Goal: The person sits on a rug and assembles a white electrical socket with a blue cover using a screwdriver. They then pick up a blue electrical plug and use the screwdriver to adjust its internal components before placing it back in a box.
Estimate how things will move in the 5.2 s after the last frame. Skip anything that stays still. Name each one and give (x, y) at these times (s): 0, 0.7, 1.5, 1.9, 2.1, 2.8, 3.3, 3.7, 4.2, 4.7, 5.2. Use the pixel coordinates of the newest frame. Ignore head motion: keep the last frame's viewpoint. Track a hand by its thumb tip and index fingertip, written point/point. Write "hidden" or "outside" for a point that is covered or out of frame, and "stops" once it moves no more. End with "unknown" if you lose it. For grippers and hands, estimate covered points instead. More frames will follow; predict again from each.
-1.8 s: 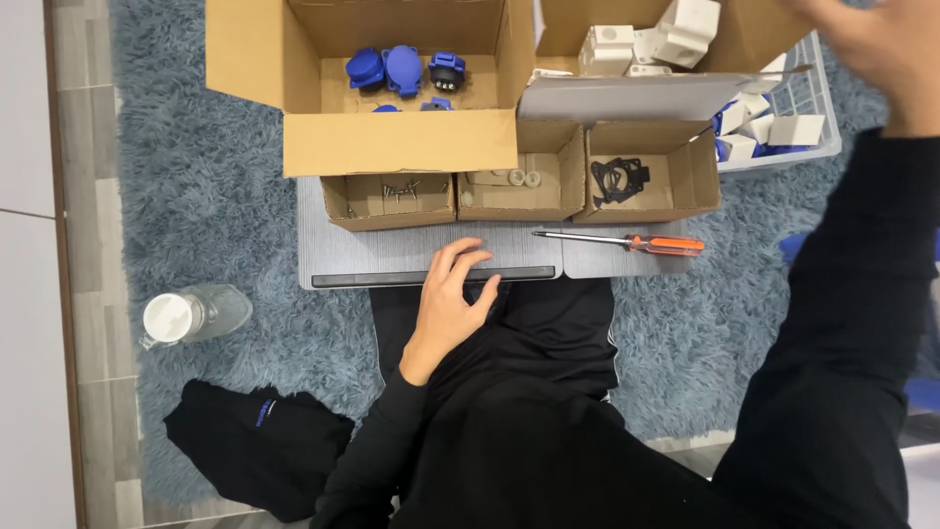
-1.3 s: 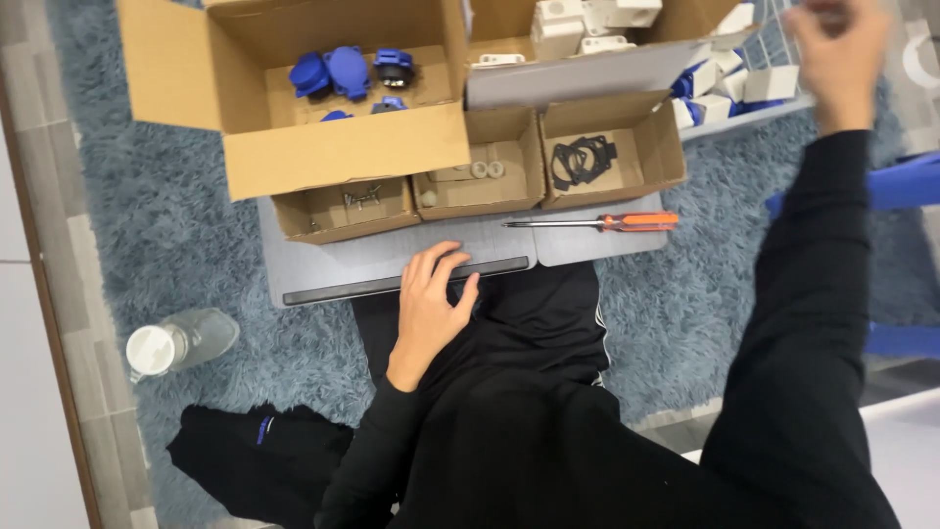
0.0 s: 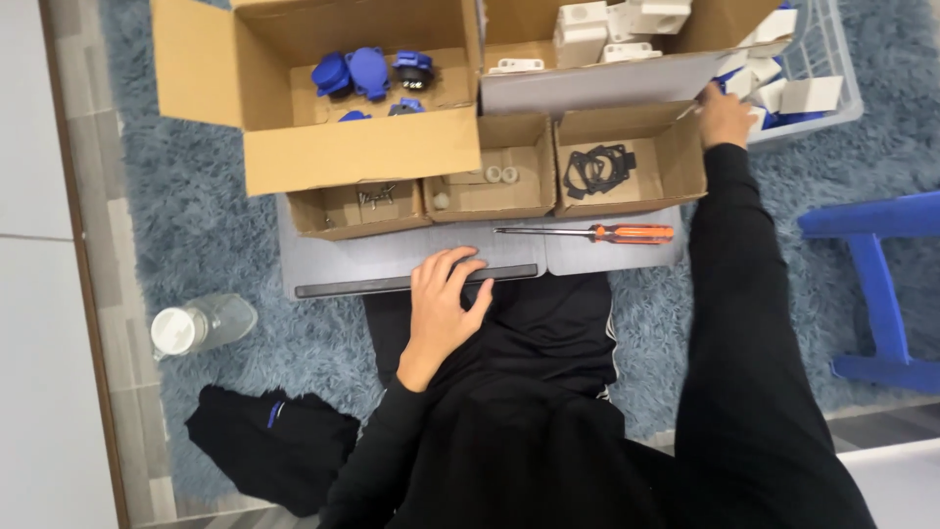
white socket with blue cover: hidden (781, 301) (480, 256) (478, 247) (478, 247) (477, 249) stops
left hand: (490, 281)/(482, 268) (472, 282)/(471, 263) (469, 268)/(464, 234) (472, 252)/(476, 235) (476, 249)/(470, 236) (479, 250)/(467, 233) (475, 252)/(472, 238) (463, 258)/(476, 250) (475, 265)/(478, 247) (478, 253)/(478, 239) (458, 258)/(478, 251)
right hand: (709, 102)/(703, 97) (863, 323)/(778, 264) (474, 277)/(476, 231) (476, 265)/(481, 225) stops

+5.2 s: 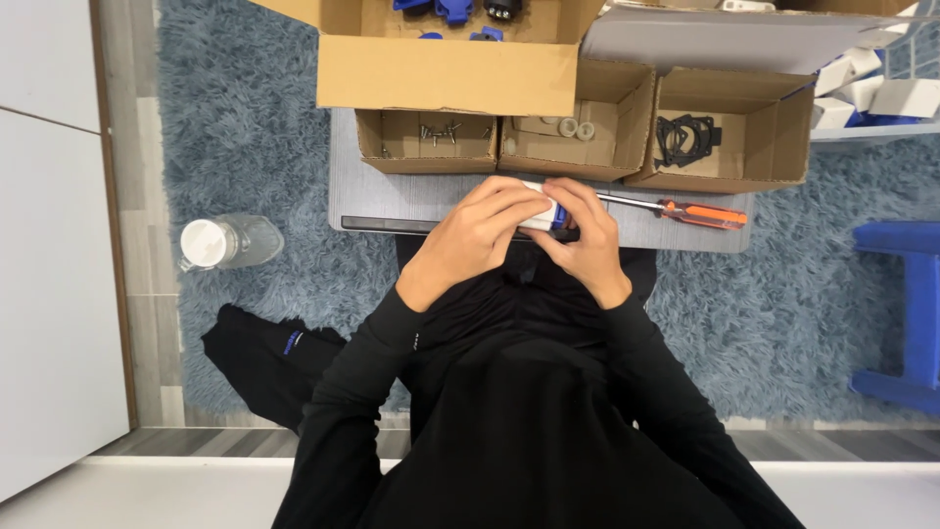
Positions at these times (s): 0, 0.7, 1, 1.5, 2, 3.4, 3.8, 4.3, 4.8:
small white round cap: hidden (530, 193) (492, 159) (495, 166) (495, 155) (519, 141) (524, 147) (528, 153) (528, 153)
left hand: (523, 211)/(548, 207) (540, 207)/(534, 198) (483, 168)/(499, 147) (501, 176)/(496, 162) (492, 161)/(511, 140) (528, 157)/(549, 139) (539, 187)/(554, 177) (556, 225)/(557, 193) (559, 227)/(549, 201)
right hand: (525, 225)/(545, 187) (526, 225)/(545, 190) (523, 226)/(545, 188) (523, 225)/(545, 187) (522, 226)/(545, 186) (523, 225)/(545, 186) (527, 224)/(547, 187) (550, 227)/(559, 188) (707, 233)/(738, 211)

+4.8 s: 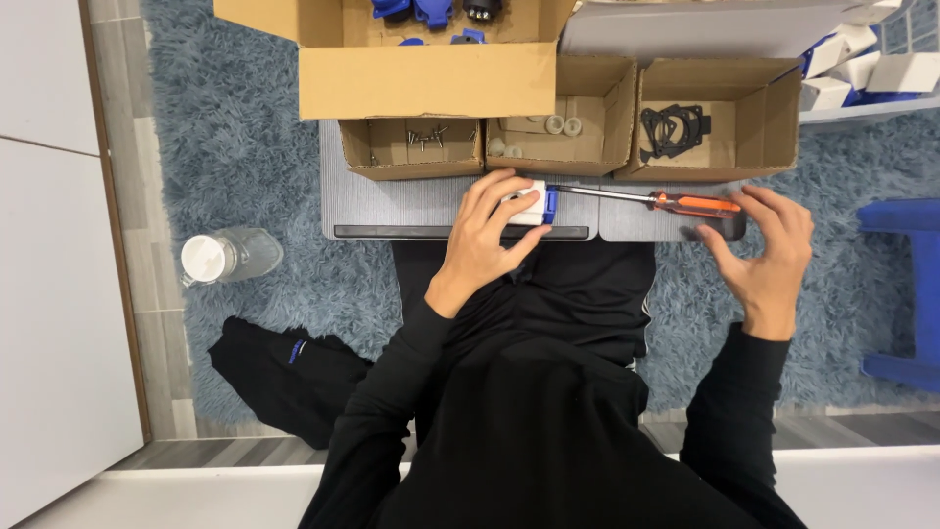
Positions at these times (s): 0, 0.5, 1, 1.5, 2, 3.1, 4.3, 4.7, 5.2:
orange-handled screwdriver: (655, 200) (681, 207) (690, 235) (672, 223) (668, 228) (662, 231) stops
right hand: (700, 222)/(729, 198) (728, 222)/(752, 213) (757, 235)/(766, 222) (740, 227)/(745, 216) (727, 221)/(729, 222) (700, 230)/(699, 227) (702, 228)/(692, 220) (694, 243)/(701, 229) (703, 227)/(698, 232)

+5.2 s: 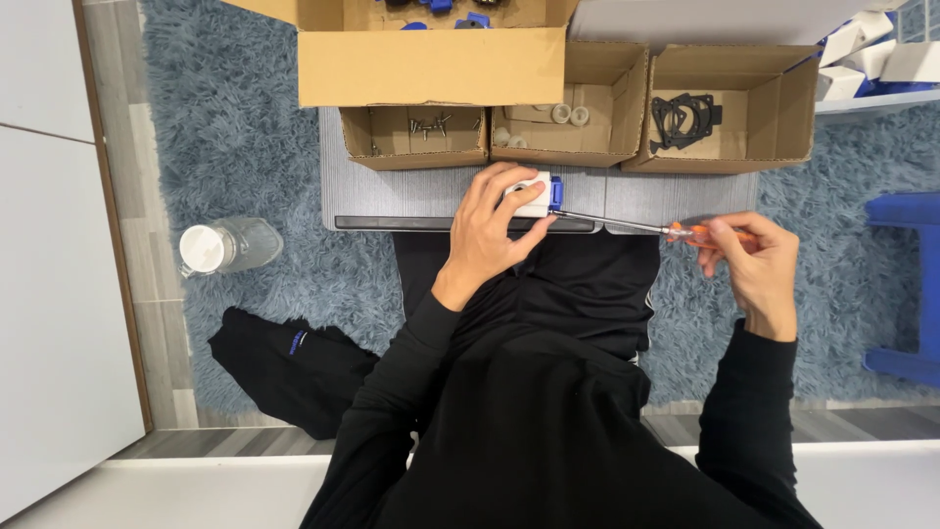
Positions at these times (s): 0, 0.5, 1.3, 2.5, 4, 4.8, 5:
orange-handled screwdriver: (670, 231) (671, 229) (671, 229) (672, 226) (707, 226) (693, 227) (690, 230)
left hand: (553, 211)/(540, 188) (551, 209)/(554, 179) (544, 210)/(551, 175) (542, 209)/(550, 177) (469, 157)/(453, 158) (534, 222)/(522, 204) (546, 238)/(523, 224)
right hand: (711, 222)/(706, 227) (704, 249)/(707, 219) (720, 214)/(699, 225) (697, 239)/(703, 217) (745, 247)/(745, 228) (756, 231)/(749, 228) (752, 233)/(746, 227)

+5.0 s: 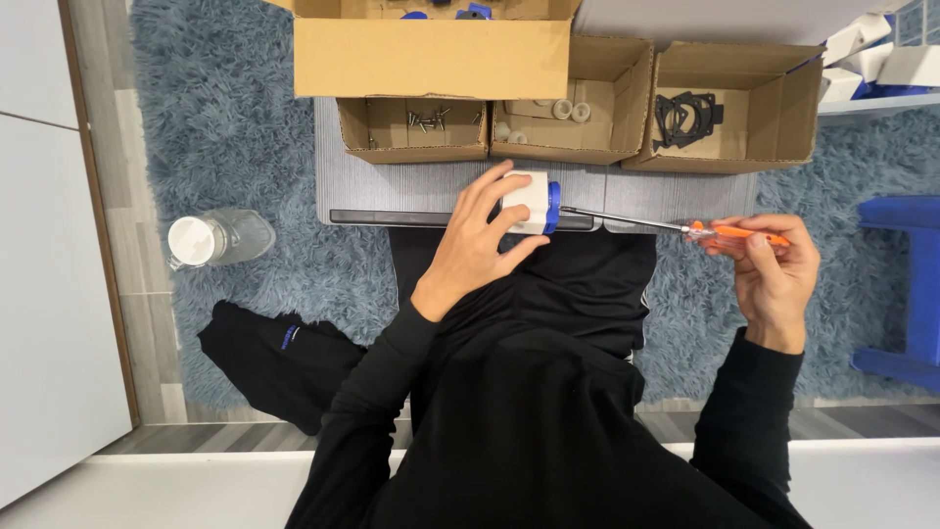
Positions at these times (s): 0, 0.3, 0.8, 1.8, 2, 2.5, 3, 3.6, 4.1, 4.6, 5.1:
orange-handled screwdriver: (689, 229) (685, 228) (679, 223) (667, 234) stops
left hand: (546, 236)/(523, 221) (547, 227)/(520, 223) (551, 226)/(522, 222) (554, 230)/(558, 203) stops
right hand: (751, 233)/(746, 227) (746, 232)/(738, 226) (738, 227)/(731, 222) (716, 224)/(697, 228) (709, 228)/(702, 230) (715, 224)/(699, 223) (705, 245)/(714, 221) (700, 249)/(717, 228) (713, 235)/(710, 229) (714, 226)/(698, 233) (701, 258)/(708, 223)

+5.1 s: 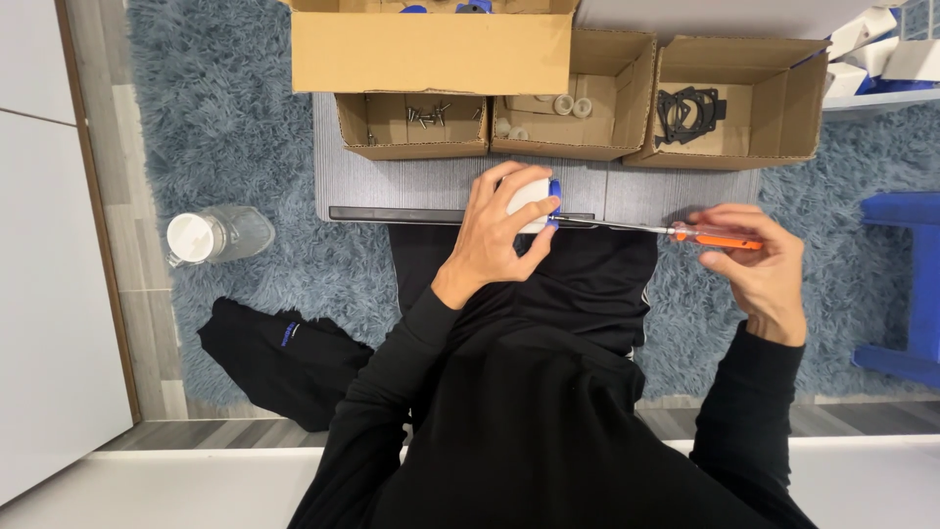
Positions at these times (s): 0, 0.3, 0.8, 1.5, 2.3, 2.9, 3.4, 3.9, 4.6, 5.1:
orange-handled screwdriver: (673, 231) (672, 235) (670, 230) (674, 222) (671, 227) (678, 226) (704, 220) (699, 209) stops
left hand: (551, 224)/(554, 206) (547, 220)/(553, 206) (546, 217)/(551, 204) (549, 211)/(554, 199) (545, 216)/(548, 204) (547, 205)/(550, 205) (483, 169)/(479, 163) (454, 168)/(433, 176) (528, 205)/(499, 159) (531, 229)/(514, 175)
right hand: (703, 256)/(710, 220) (704, 233)/(706, 227) (713, 223)/(701, 224) (718, 226)/(709, 217) (718, 230)/(700, 225) (719, 238)/(716, 227) (751, 233)/(746, 222) (756, 231)/(754, 218) (767, 226)/(765, 220) (769, 225)/(767, 219)

